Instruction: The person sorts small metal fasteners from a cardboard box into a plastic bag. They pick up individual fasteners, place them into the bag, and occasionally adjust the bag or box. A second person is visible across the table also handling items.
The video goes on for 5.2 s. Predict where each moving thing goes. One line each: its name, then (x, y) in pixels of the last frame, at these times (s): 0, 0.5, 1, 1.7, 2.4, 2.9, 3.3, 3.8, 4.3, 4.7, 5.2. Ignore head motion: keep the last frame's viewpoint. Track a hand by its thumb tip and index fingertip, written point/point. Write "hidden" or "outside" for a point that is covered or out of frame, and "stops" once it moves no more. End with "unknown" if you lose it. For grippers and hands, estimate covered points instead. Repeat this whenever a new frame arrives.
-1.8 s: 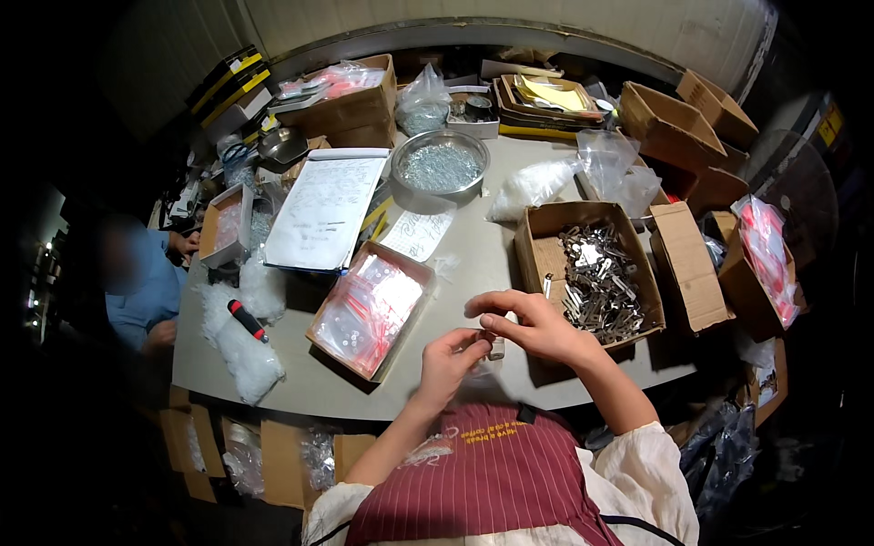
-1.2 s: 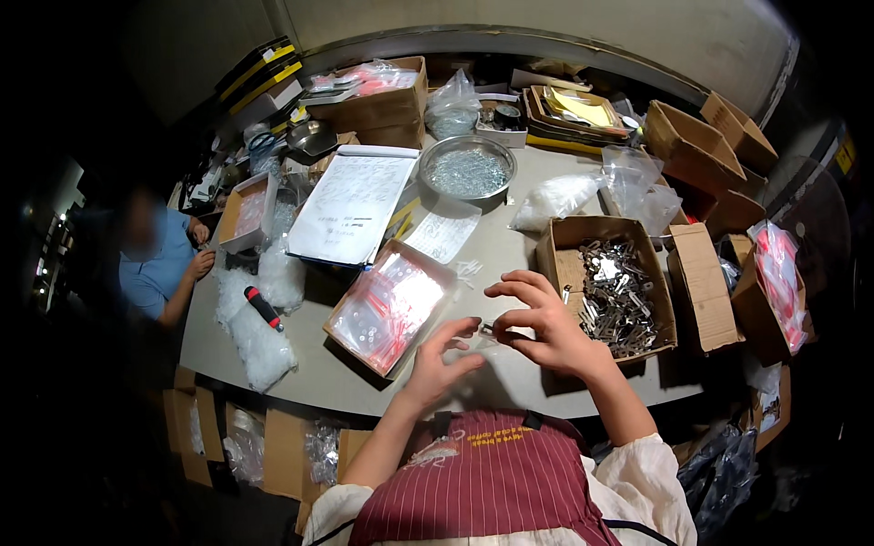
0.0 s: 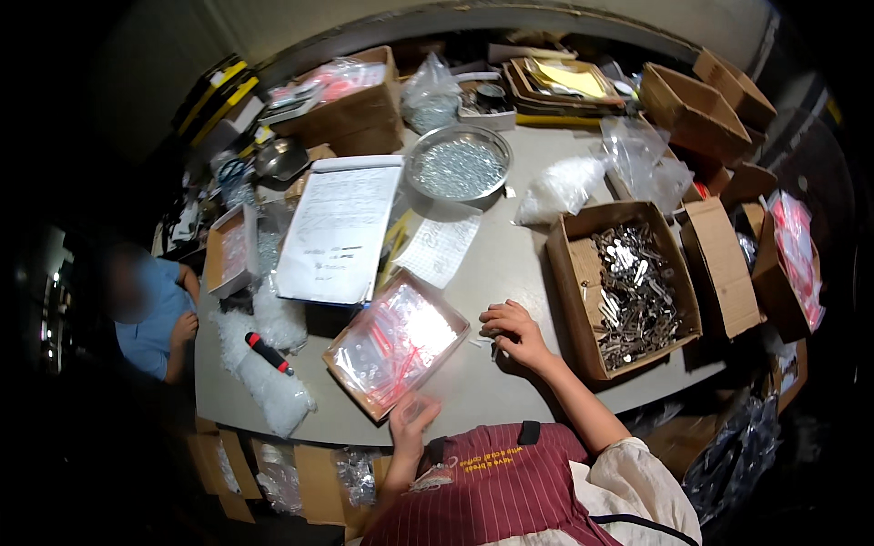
small clear zip bag: (414, 409) (429, 402) (461, 376) (479, 385) (485, 377) (482, 376) (480, 381) (447, 409) (340, 468) (329, 475) (326, 477)
left hand: (435, 407)/(432, 405) (452, 397)/(445, 397) (483, 371)/(474, 375) (496, 383)/(486, 374) (482, 377)/(481, 365) (475, 377)/(471, 373) (471, 387)/(466, 383) (418, 411)/(419, 408) (319, 485)/(324, 477) (309, 496)/(314, 490) (312, 492)/(313, 487)
right hand: (501, 339)/(489, 326) (468, 288)/(455, 277) (513, 351)/(513, 342) (501, 387)/(477, 376) (495, 379)/(493, 371) (487, 380)/(489, 369) (482, 387)/(484, 381) (466, 409)/(467, 403) outside unknown

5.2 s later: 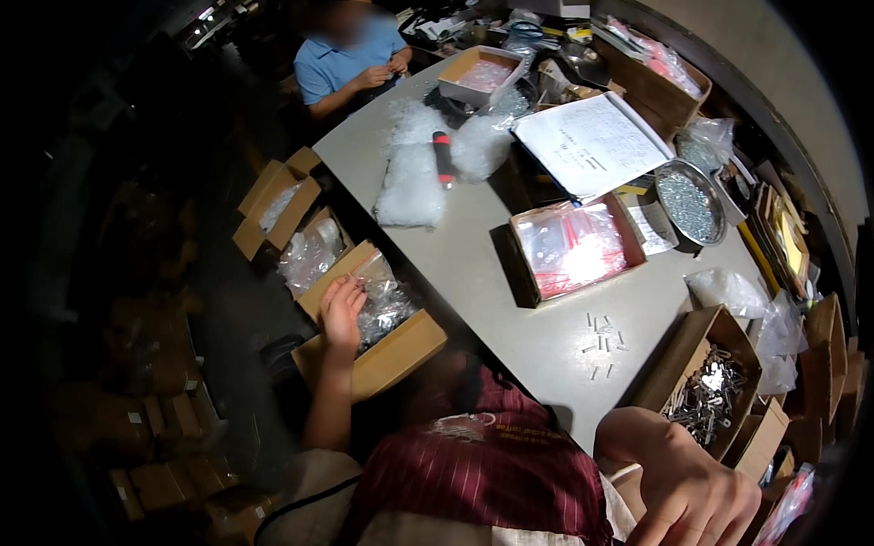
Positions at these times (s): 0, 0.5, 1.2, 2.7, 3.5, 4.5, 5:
small clear zip bag: hidden hidden hidden hidden hidden (547, 265) (564, 311)
bunch of small white plastic plugs: (602, 343) (602, 343) (602, 343) (602, 343) (614, 323) (623, 314) (623, 314)
left hand: (352, 282)/(357, 280) (400, 370)/(401, 379) (418, 320)/(417, 310) (398, 355)/(403, 347) (414, 289)/(409, 265) (541, 261)/(545, 260) (511, 296)/(523, 298)
right hand: outside/(705, 542) outside/(683, 541) (696, 459)/(631, 475) (529, 359)/(538, 371) (582, 313)/(632, 308) (578, 354)/(582, 341) (582, 316)/(582, 307)

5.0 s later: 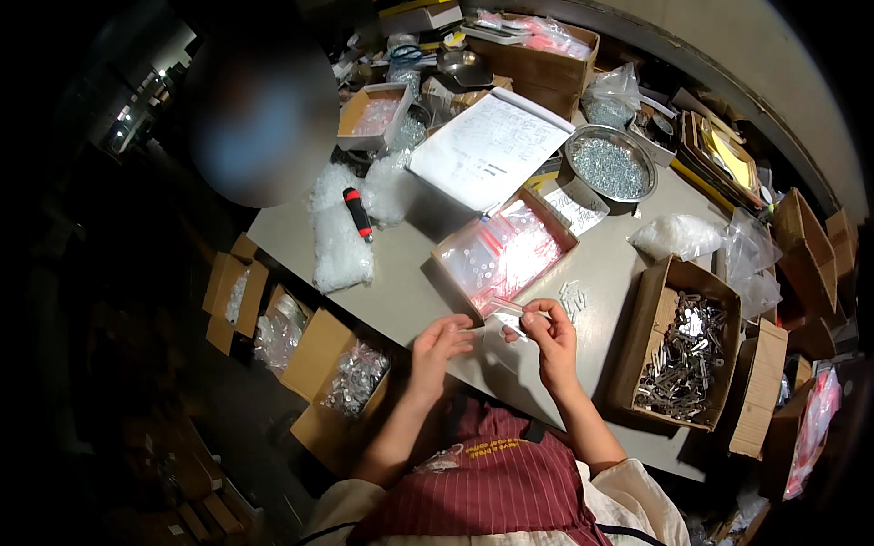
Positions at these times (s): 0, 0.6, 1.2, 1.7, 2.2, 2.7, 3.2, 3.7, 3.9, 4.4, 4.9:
small clear zip bag: (507, 322) (466, 362) (449, 367) (457, 380) (505, 383) (502, 371) (499, 318) (454, 267) (498, 321) (551, 350) (504, 344)
left hand: (453, 325)/(467, 322) (458, 353)/(463, 347) (437, 343)/(437, 340) (456, 372)/(445, 358) (493, 373)/(493, 356) (487, 367)/(485, 335) (467, 334)/(483, 313) (452, 297)/(461, 279) (478, 342)/(478, 337) (525, 373)/(535, 367) (497, 369)/(496, 362)
right hand: (525, 322)/(524, 313) (466, 349)/(467, 339) (459, 372)/(457, 345) (470, 375)/(450, 354) (505, 402)/(487, 373) (504, 391)/(505, 364) (490, 326)/(494, 305) (456, 280)/(449, 260) (487, 319)/(487, 306) (556, 348)/(554, 336) (499, 344)/(492, 328)

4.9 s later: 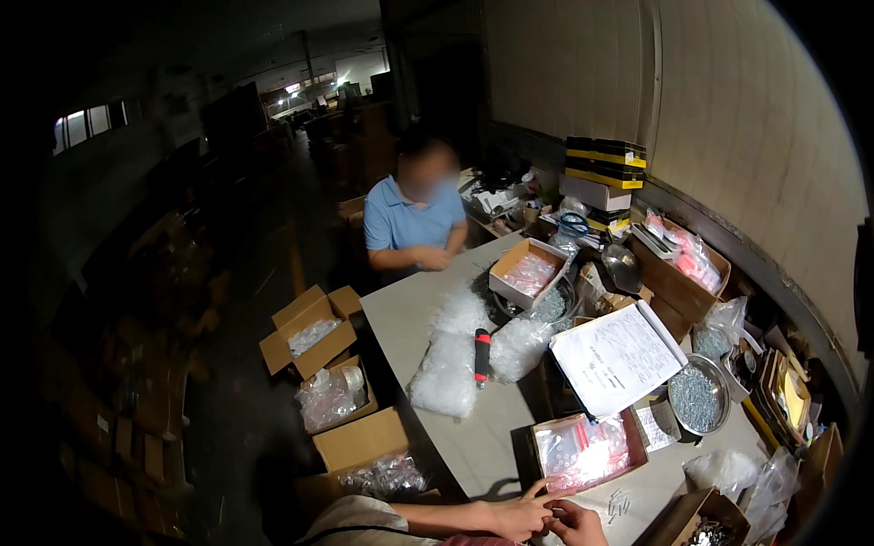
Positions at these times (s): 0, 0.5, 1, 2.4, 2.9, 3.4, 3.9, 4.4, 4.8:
small clear zip bag: (550, 520) (554, 506) (537, 536) (595, 453) (601, 522) (571, 544) (550, 531) outside (586, 543)
left hand: (533, 537)/(534, 531) (522, 525)/(526, 525) (520, 545)/(517, 542) (489, 405)/(493, 389) (597, 515)/(604, 511) (572, 537)/(592, 526) (530, 518)/(544, 494) outside/(593, 538) outside/(584, 542)
right hand: (547, 519)/(547, 504) (558, 508)/(562, 495) (533, 532)/(538, 517) (601, 471)/(609, 451) (605, 526)/(621, 501) outside/(588, 545) outside outside outside

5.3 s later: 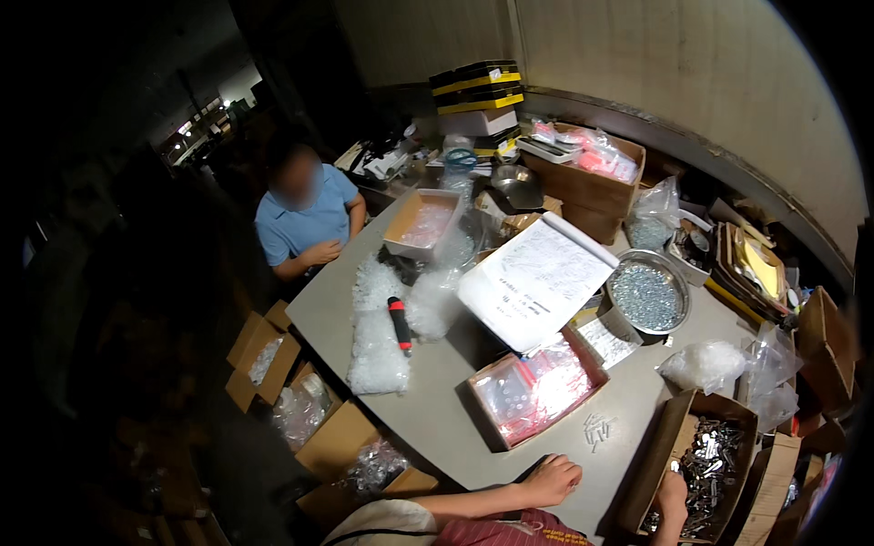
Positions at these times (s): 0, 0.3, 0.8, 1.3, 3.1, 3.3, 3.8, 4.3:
small clear zip bag: (574, 482) (567, 484) (537, 473) (545, 467) (550, 483) (536, 473) stops
left hand: (570, 486)/(573, 481) (564, 485)/(567, 481) (542, 472)/(544, 468) (546, 469)/(547, 465) (554, 489)/(556, 483) (546, 480)/(547, 475) (546, 475)/(547, 471) (550, 475)/(550, 468)
right hand: (657, 487)/(663, 478) (664, 479)/(663, 481) (635, 462)/(644, 448) (610, 426)/(620, 425) (671, 439)/(679, 438) (673, 438)/(680, 433) (678, 429)/(679, 424) (672, 416)/(680, 417)

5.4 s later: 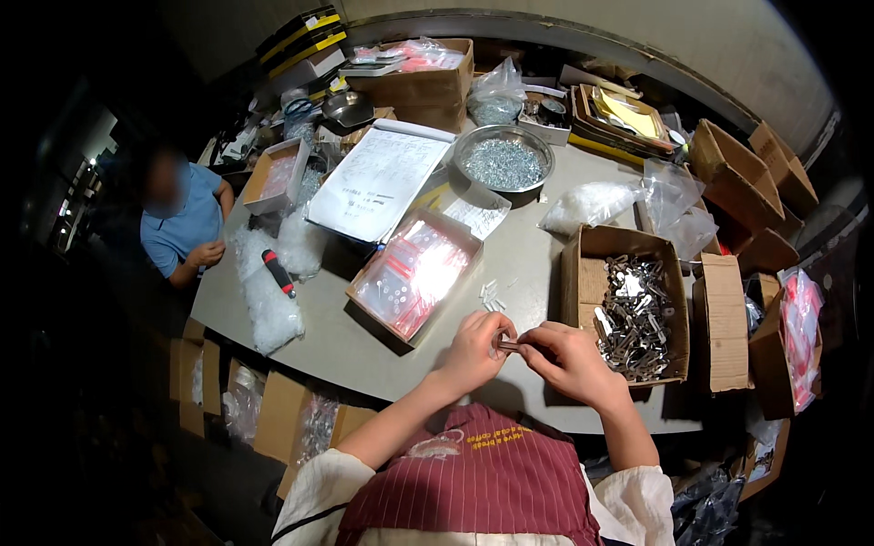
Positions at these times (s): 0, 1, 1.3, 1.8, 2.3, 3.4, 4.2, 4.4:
small clear zip bag: (500, 347) (491, 308) (469, 319) (456, 344) (441, 351) (436, 338) (424, 366) (354, 331)
slotted metal fastener: (508, 345) (480, 338) (471, 331) (452, 365) (433, 368) (425, 344) (417, 374) (363, 332)
left hand: (503, 343)/(505, 332) (472, 348)/(485, 329) (453, 316)/(455, 304) (453, 327)/(448, 325) (426, 330)/(425, 330) (439, 352)/(440, 350) (424, 378)/(428, 366) (362, 350)/(368, 339)
right hand: (530, 354)/(525, 345) (506, 287)/(499, 281) (484, 312)/(484, 304) (464, 334)/(470, 326) (464, 352)/(470, 349) (454, 340)/(453, 332) (449, 383)/(445, 371) (457, 383)/(451, 373)

